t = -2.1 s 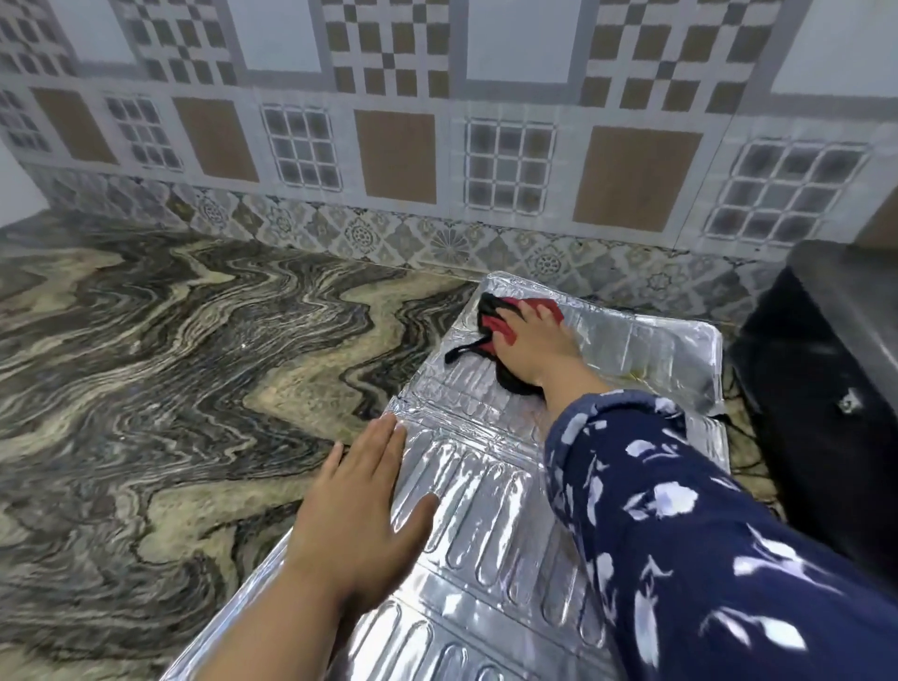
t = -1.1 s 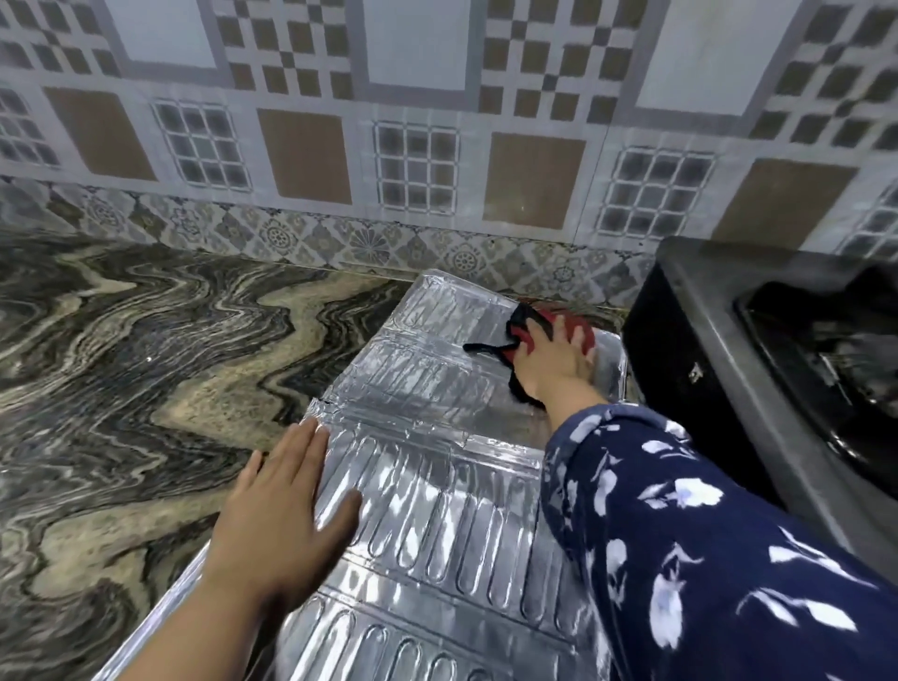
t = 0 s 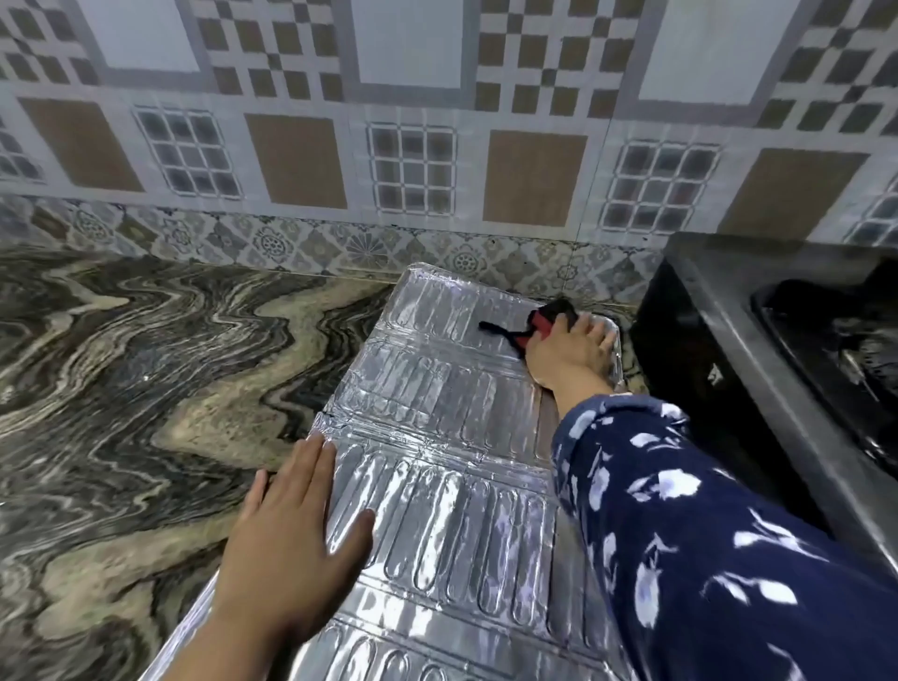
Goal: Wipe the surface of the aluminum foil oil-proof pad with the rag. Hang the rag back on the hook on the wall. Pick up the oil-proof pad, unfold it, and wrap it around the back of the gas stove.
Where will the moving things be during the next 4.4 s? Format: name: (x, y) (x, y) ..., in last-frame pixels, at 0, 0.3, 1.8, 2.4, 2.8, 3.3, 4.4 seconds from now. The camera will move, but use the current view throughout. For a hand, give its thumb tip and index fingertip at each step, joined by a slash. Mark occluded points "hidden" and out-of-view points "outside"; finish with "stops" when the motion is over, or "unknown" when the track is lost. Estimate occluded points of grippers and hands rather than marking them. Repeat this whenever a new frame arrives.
red rag with black trim: (549, 329) (471, 336) outside hidden outside outside outside
left hand: (365, 508)/(329, 427) (365, 507)/(325, 428) (413, 593)/(438, 541) (445, 136)/(534, 108) outside outside (266, 484)/(303, 441)
right hand: (540, 336)/(568, 317) (469, 340)/(479, 314) (499, 564)/(461, 574) (619, 121)/(586, 87) outside outside (368, 453)/(370, 397)

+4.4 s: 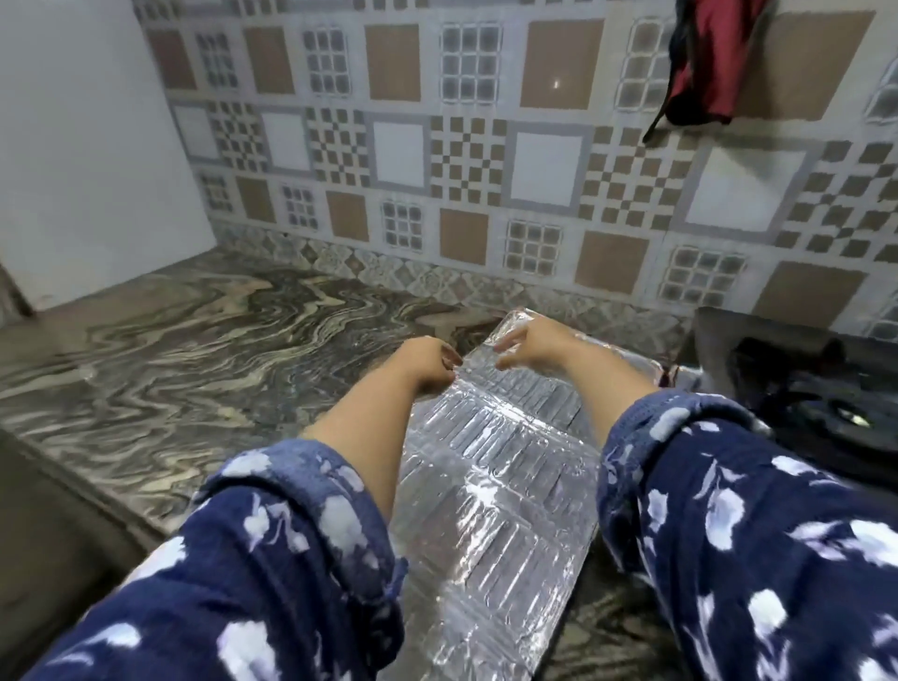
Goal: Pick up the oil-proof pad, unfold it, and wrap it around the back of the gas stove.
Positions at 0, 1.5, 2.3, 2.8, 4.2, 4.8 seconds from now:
folding aluminum foil pad: hidden (399, 502) (269, 514) (232, 362) (359, 180) (711, 148)
left hand: (447, 373)/(460, 365) (231, 427)/(259, 403) (87, 398)/(105, 383) (26, 246)/(65, 232) (170, 78)/(210, 48) (599, 54)/(599, 45)
right hand: (493, 367)/(494, 351) (358, 375)/(345, 374) (329, 339)/(330, 331) (340, 208)/(339, 203) (497, 49)/(485, 35) (866, 15)/(862, 3)

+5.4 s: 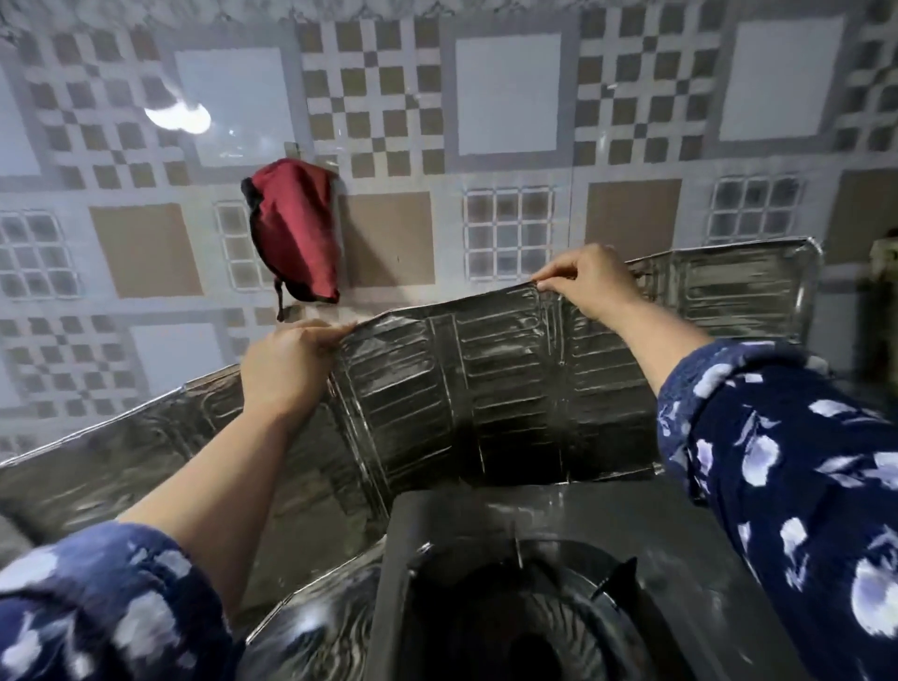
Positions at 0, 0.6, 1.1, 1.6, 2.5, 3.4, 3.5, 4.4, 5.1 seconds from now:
folding aluminum foil pad: (459, 396) (467, 432) (463, 436) (466, 435) (487, 436) (476, 435) (475, 435) (448, 446) (444, 443)
left hand: (335, 344)/(355, 321) (344, 375)/(382, 354) (325, 376)/(359, 345) (315, 385)/(355, 368) (379, 392)/(382, 363) (369, 367)/(372, 369) (366, 370)/(365, 367) (344, 392)/(344, 361) (349, 384)/(355, 362)
right hand: (538, 287)/(534, 280) (536, 354)/(531, 342) (457, 358)/(428, 355) (468, 347)/(438, 349) (479, 350)/(460, 349) (480, 358)/(446, 337) (474, 361)/(443, 340) (404, 349)/(381, 354) (404, 360)/(381, 347)

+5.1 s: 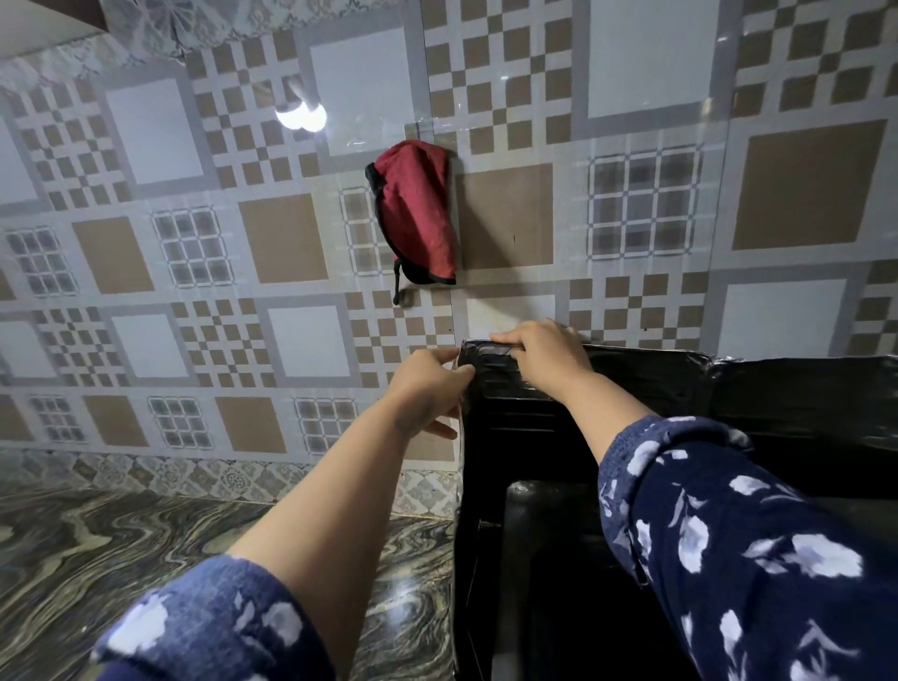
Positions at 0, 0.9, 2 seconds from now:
folding aluminum foil pad: (561, 433) (579, 442) (637, 428)
left hand: (468, 366)/(470, 345) (439, 392)/(433, 369) (513, 398)/(513, 349)
right hand: (515, 344)/(491, 330) (535, 367)/(507, 337) (639, 337)/(590, 325)

